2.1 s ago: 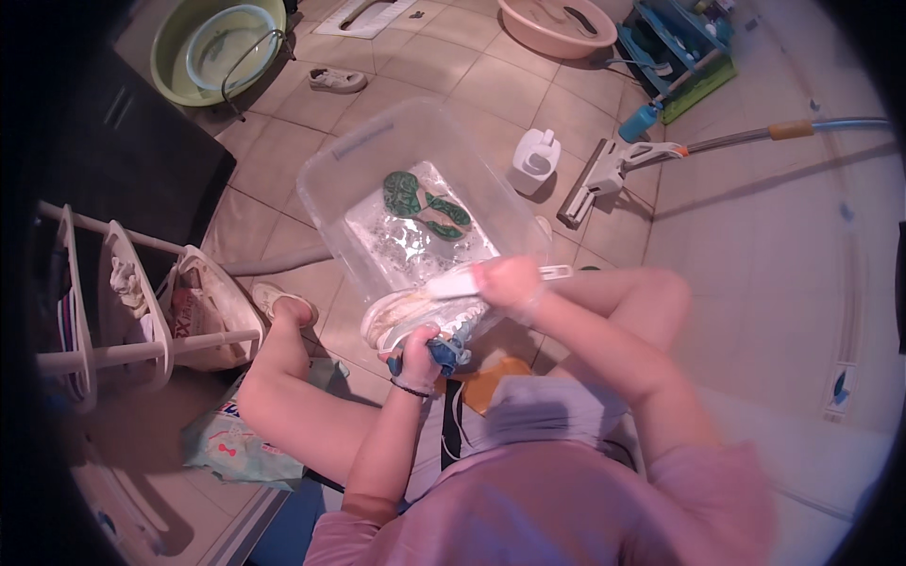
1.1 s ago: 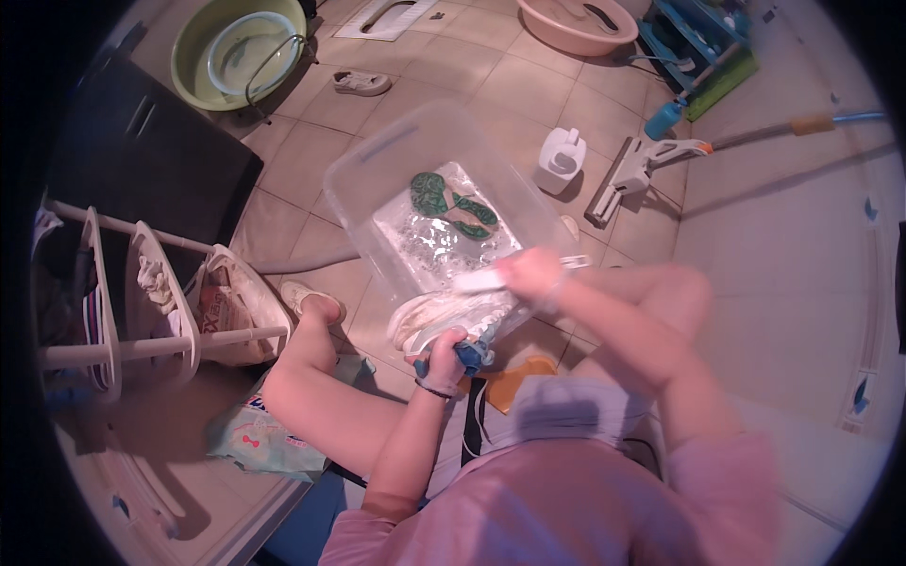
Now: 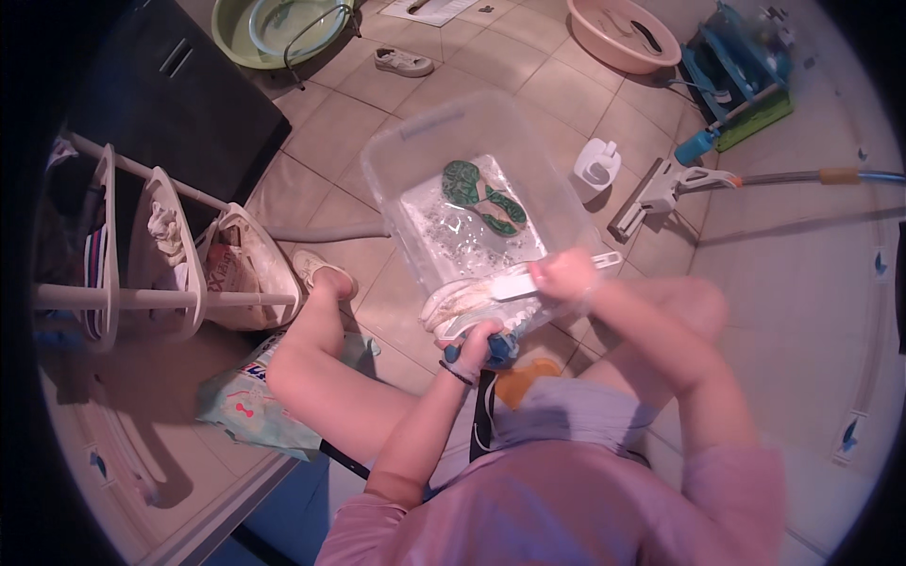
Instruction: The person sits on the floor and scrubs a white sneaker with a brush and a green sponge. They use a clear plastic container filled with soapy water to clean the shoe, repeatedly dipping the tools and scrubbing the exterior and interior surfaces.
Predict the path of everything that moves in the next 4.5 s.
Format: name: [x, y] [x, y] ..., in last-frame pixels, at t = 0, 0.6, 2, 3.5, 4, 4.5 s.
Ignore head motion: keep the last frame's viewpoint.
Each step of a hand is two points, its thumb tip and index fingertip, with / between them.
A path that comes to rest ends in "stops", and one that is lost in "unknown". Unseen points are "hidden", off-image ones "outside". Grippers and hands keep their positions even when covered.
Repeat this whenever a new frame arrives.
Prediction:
white sneaker with blue laces: [474, 311] [469, 328] [466, 318] [467, 314] [445, 265] [421, 234]
white scrub brush: [545, 277] [454, 303] [465, 275] [506, 301] [480, 279] [513, 249]
left hand: [496, 323]/[509, 327] [494, 313]/[506, 307] [503, 315]/[512, 325] [487, 317]/[500, 301] [427, 276]/[446, 257] [362, 249]/[387, 227]
right hand: [535, 267]/[552, 279] [441, 293]/[463, 302] [443, 274]/[475, 277] [493, 286]/[512, 298] [471, 261]/[485, 272] [508, 232]/[518, 250]

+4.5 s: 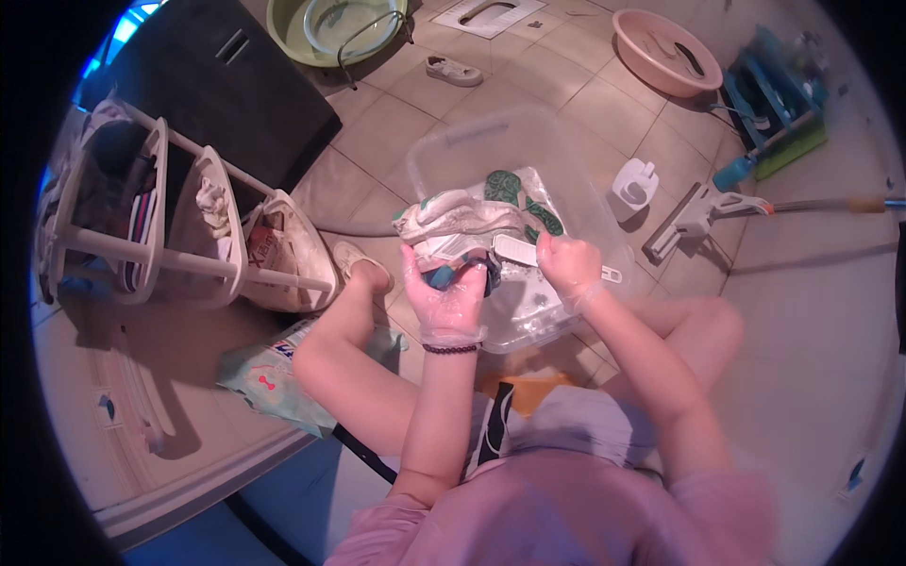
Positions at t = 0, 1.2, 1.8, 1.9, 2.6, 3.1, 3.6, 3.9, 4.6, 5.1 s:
white sneaker with blue laces: [460, 233] [464, 263] [470, 273] [477, 268] [414, 278] [429, 284] [423, 285] [420, 278] [403, 277] [393, 287]
white scrub brush: [546, 259] [543, 272] [499, 256] [530, 269] [469, 264] [511, 269] [477, 286] [497, 283] [424, 298] [433, 277]
left hand: [403, 242]/[429, 224] [425, 254]/[447, 238] [444, 259]/[463, 242] [443, 256]/[462, 238] [358, 280]/[380, 260] [361, 286]/[384, 262] [366, 287]/[384, 270] [356, 279]/[372, 260] [330, 295]/[338, 274] [335, 304]/[348, 278]
right hand: [543, 241]/[552, 261] [527, 255]/[534, 268] [498, 244]/[508, 259] [531, 247]/[531, 265] [470, 252]/[473, 267] [496, 254]/[499, 266] [477, 280]/[480, 288] [488, 266]/[490, 278] [442, 283]/[449, 297] [442, 259]/[446, 281]

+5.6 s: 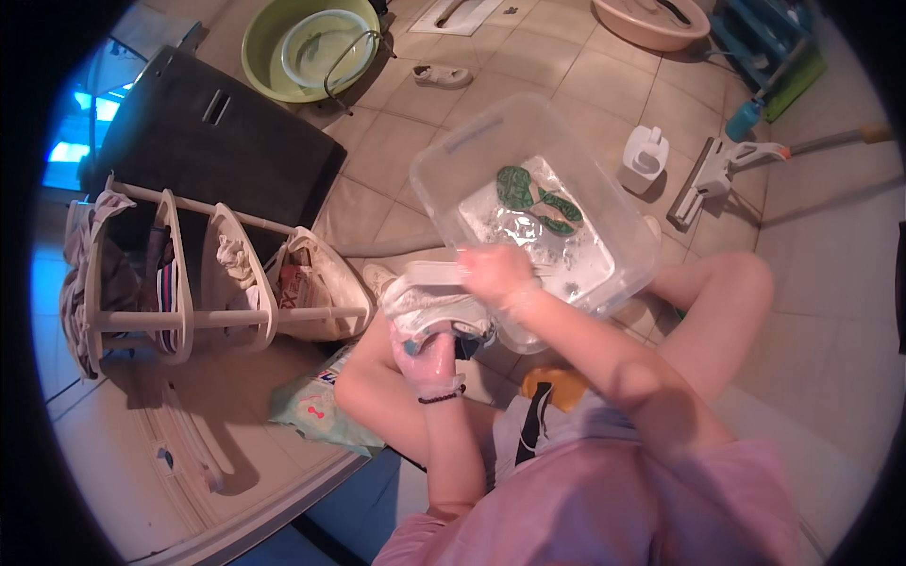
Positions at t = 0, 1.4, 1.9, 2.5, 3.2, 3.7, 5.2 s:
white sneaker with blue laces: [436, 306] [417, 259] [445, 285] [451, 271] [448, 257] [447, 263] [444, 272]
white scrub brush: [466, 275] [541, 206] [523, 294] [514, 222] [538, 227] [507, 300] [508, 305]
left hand: [390, 315]/[399, 302] [466, 268]/[475, 267] [468, 251]/[503, 281] [500, 242]/[518, 264] [518, 256]/[521, 272] [475, 282]/[490, 285] [485, 280]/[488, 282]
right hand: [463, 256]/[472, 269] [547, 207]/[545, 195] [522, 311]/[518, 286] [516, 248]/[517, 221] [536, 241]/[537, 224] [513, 317]/[508, 286] [514, 307]/[513, 280]

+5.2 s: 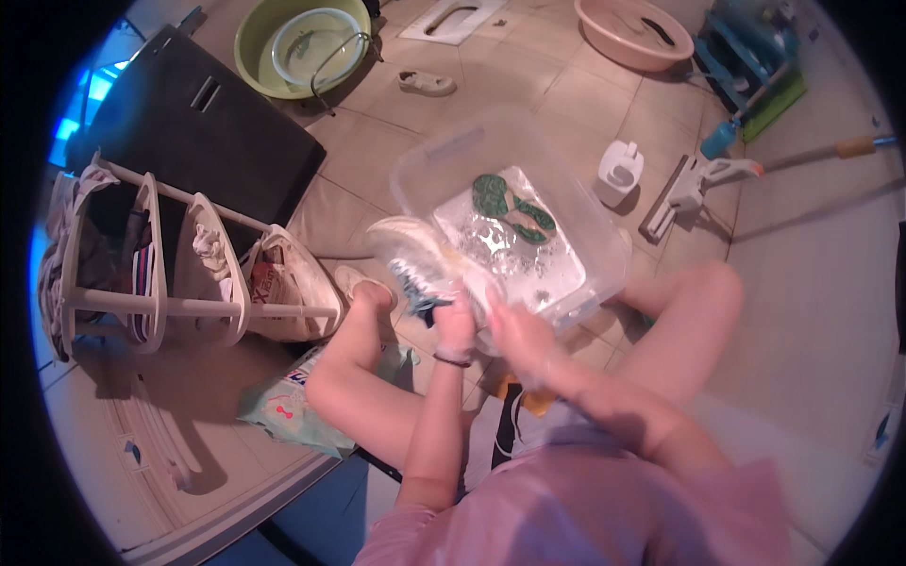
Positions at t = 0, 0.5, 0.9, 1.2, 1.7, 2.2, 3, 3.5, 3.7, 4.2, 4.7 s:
white sneaker with blue laces: [428, 269] [436, 267] [434, 270] [428, 271] [426, 278] [424, 269] [426, 283] [441, 277] [453, 271] [483, 262] [462, 263]
white scrub brush: [490, 304] [484, 260] [483, 260] [481, 267] [480, 274] [506, 298] [481, 309] [492, 295] [476, 264] [459, 243] [486, 252]
left hand: [468, 279]/[470, 282] [476, 279]/[468, 274] [499, 287]/[481, 271] [488, 278]/[473, 274] [460, 273]/[471, 278] [467, 270]/[468, 268] [453, 304]/[460, 293] [493, 311]/[492, 323] [508, 306]/[504, 323] [528, 312]/[525, 314] [485, 322]/[472, 324]
right hand: [496, 306]/[496, 280] [486, 280]/[486, 256] [488, 289]/[487, 263] [485, 285]/[483, 261] [484, 288]/[485, 261] [512, 311]/[509, 282] [484, 306]/[471, 288] [505, 308]/[487, 289] [491, 279]/[477, 261] [464, 253]/[460, 237] [488, 270]/[488, 244]

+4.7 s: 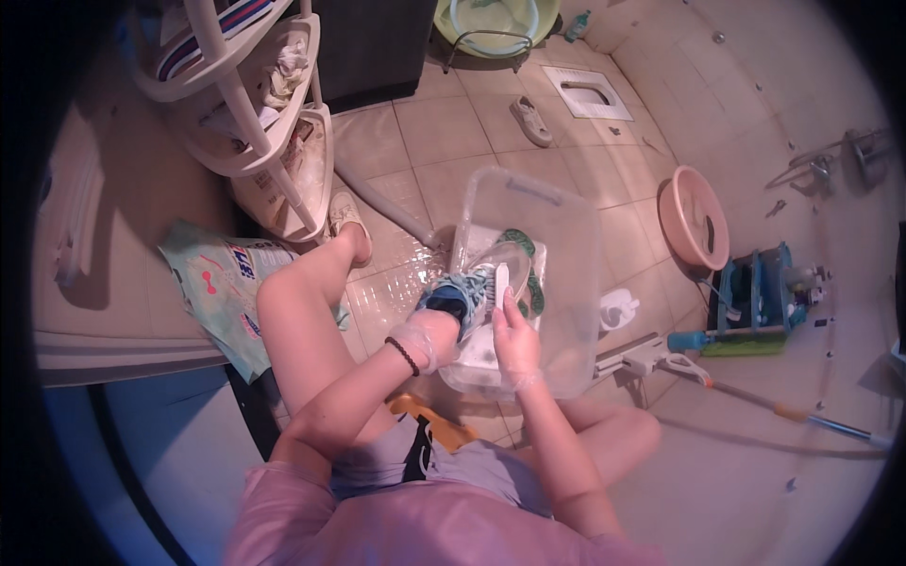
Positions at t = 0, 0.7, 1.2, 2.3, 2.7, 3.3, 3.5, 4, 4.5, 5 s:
white sneaker with blue laces: [474, 287] [467, 283] [478, 282] [463, 280] [451, 284] [448, 283] [450, 287] [445, 293] [449, 291] [452, 289]
white scrub brush: [503, 296] [501, 305] [457, 322] [512, 252] [493, 257] [489, 287] [477, 301] [485, 259] [500, 237] [502, 235]
left hand: [458, 348]/[441, 341] [435, 270]/[469, 271] [439, 284]/[468, 281] [445, 263]/[469, 272] [441, 261]/[464, 271] [438, 264]/[458, 271] [437, 266]/[460, 274] [442, 268]/[461, 275] [445, 264]/[466, 269] [448, 261]/[468, 266]
right hand: [496, 310]/[506, 290] [498, 319]/[506, 299] [460, 341]/[465, 313] [500, 268]/[514, 251] [487, 276]/[498, 258] [479, 303]/[490, 284] [470, 315]/[481, 296] [480, 272]/[490, 250] [491, 258]/[505, 239] [493, 251]/[506, 234]

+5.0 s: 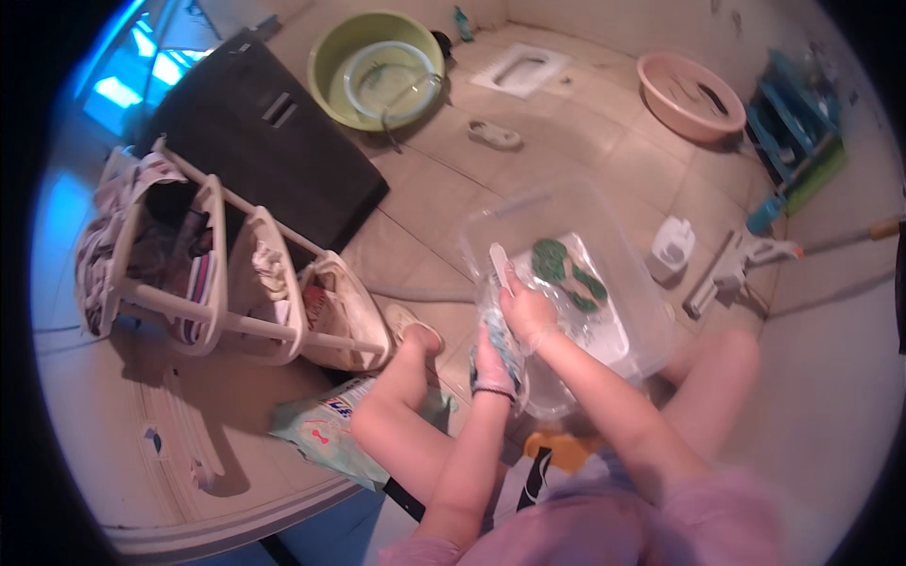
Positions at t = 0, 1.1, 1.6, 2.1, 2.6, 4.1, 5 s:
white scrub brush: [505, 273] [518, 287] [521, 285] [521, 288] [513, 299] [519, 333] [529, 311]
right hand: [505, 293]/[510, 267] [514, 304]/[513, 282] [518, 305]/[519, 282] [518, 308]/[519, 286] [514, 321]/[512, 299] [528, 354]/[518, 336] [532, 333]/[530, 314]

